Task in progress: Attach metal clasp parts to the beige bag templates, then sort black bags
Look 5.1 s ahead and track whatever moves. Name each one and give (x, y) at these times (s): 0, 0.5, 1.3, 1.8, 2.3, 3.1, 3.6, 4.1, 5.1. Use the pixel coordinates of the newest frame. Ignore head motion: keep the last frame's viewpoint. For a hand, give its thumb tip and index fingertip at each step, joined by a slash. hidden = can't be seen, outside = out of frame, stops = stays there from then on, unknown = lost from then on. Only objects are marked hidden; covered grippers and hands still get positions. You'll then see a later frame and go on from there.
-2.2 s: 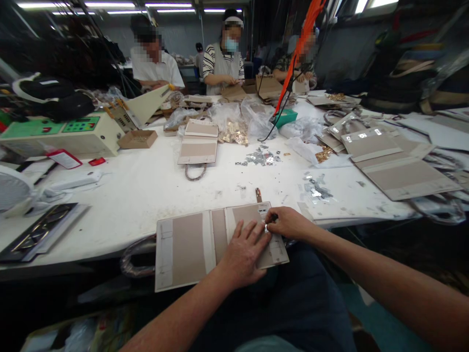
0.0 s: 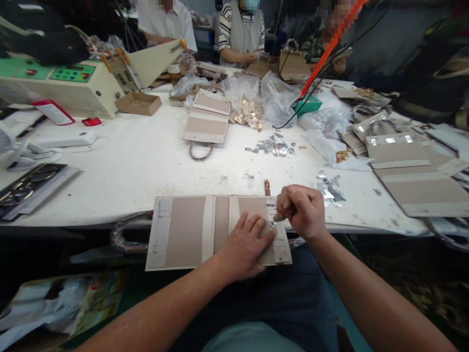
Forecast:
beige and brown bag template with gold clasp: (220, 231) (214, 241) hidden outside outside hidden hidden hidden (297, 249)
small hand tool with wrapped handle: (281, 215) (337, 283) (381, 325) outside (433, 337) hidden hidden hidden (298, 217)
right hand: (287, 189)/(286, 213) (354, 254)/(342, 283) unknown

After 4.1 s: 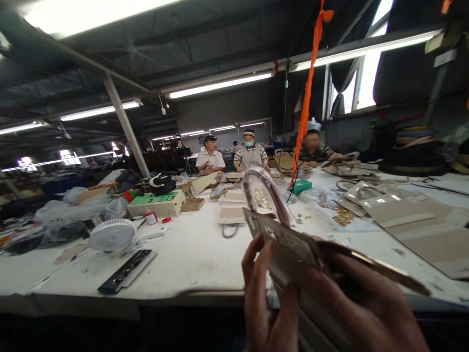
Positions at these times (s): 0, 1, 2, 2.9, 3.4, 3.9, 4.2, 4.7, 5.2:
beige and brown bag template with gold clasp: (300, 279) (316, 306) (320, 295) (317, 295) (314, 295) (323, 300) (327, 305) (336, 305) (334, 302)
small hand tool with wrapped handle: hidden (309, 274) (279, 270) (266, 271) (262, 267) (271, 280) (284, 282) (303, 285) (320, 288)
right hand: (312, 277)/(307, 254) (283, 272)/(282, 276) (290, 249)/(293, 265) (262, 253)/(269, 271) (261, 250)/(266, 268) (270, 255)/(278, 276) (283, 271)/(286, 275) (285, 268)/(286, 272) (283, 265)/(284, 270)

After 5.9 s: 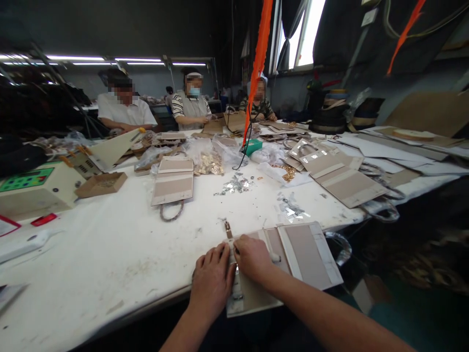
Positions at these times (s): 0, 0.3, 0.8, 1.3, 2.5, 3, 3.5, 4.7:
beige and brown bag template with gold clasp: (284, 264) (281, 267) (279, 270) (276, 273) (283, 271) stops
small hand tool with wrapped handle: (273, 258) (271, 261) (268, 265) (264, 270) (268, 269) (269, 266) (272, 267) (248, 239)
small silver metal plate: hidden hidden (275, 223) (232, 247) (229, 249) (232, 251) stops
left hand: (230, 264)/(230, 247) (230, 265)/(228, 246) (233, 268)/(228, 248) (235, 270)/(228, 250) (227, 254)/(223, 241) (230, 251)/(224, 252) (230, 251)/(225, 252) (230, 247)/(224, 249)
right hand: (236, 249)/(237, 252) (270, 221)/(268, 216) (275, 220)/(276, 221) (234, 247)/(236, 247) (232, 251)/(236, 254) (236, 251)/(237, 253) (236, 247)/(239, 252) (251, 213)/(256, 225)

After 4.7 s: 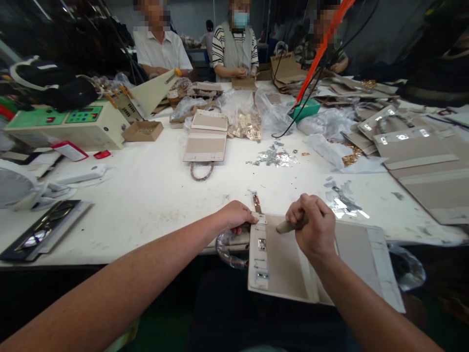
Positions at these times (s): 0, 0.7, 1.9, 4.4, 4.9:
beige and brown bag template with gold clasp: (322, 266) (326, 269) (331, 263) (440, 158) (440, 158)
beige bag template with wrapped handles: (207, 137) (207, 137) (207, 137) (202, 106) (174, 257)
small hand tool with wrapped handle: (289, 225) (261, 219) (255, 213) hidden (267, 258)
left hand: (257, 221)/(250, 221) (256, 223)/(249, 223) (254, 222)/(248, 225) (185, 104)/(185, 100) (85, 264)/(116, 224)
right hand: (302, 195)/(302, 211) (262, 180)/(272, 199) (257, 188)/(267, 207) unknown

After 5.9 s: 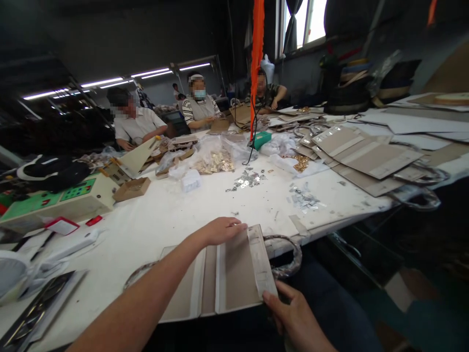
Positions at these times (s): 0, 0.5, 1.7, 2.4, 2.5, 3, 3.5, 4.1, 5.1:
beige bag template with wrapped handles: (209, 279) (212, 253) (201, 281) (202, 276) (202, 275) (203, 282) (201, 279) (200, 284) (196, 283)
small hand tool with wrapped handle: hidden hidden (307, 255) (300, 244) (300, 242) hidden hidden hidden hidden
small silver metal plate: hidden hidden hidden hidden hidden hidden (301, 202) (258, 235) (250, 237)
left hand: (245, 225)/(243, 228) (248, 222)/(254, 225) (249, 255)/(249, 240) (249, 253)/(250, 237) (249, 253)/(249, 237) (247, 253)/(247, 236) (247, 253)/(248, 236) (250, 257)/(246, 237) (250, 259)/(246, 239)
right hand: (264, 290)/(259, 290) (258, 302)/(259, 295) (265, 252)/(261, 242) (258, 244)/(256, 238) (259, 245)/(257, 240) (264, 232)/(265, 231) (303, 203)/(304, 202) (261, 233)/(267, 237) (255, 238)/(256, 241)

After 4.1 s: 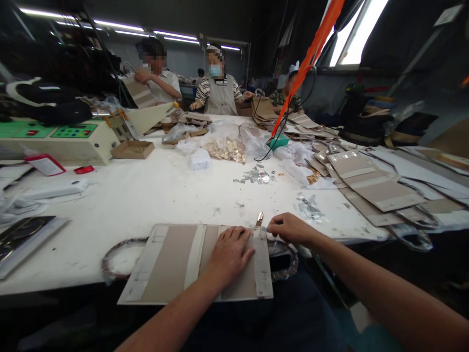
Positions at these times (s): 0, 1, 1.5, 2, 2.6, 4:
beige bag template with wrapped handles: (204, 262) (203, 260) (205, 253) (199, 242) (217, 234) (207, 267)
small silver metal plate: (265, 230) (254, 230) hidden hidden hidden (256, 235)
left hand: (251, 249)/(250, 230) (251, 251)/(250, 232) (248, 241)/(253, 233) (245, 238)/(239, 227) (245, 237)/(236, 229) (251, 236)/(247, 233)
right hand: (270, 229)/(274, 235) (260, 232)/(259, 236) (257, 233)/(253, 231) (256, 234)/(251, 232) (253, 232)/(249, 229) (284, 193)/(284, 210)

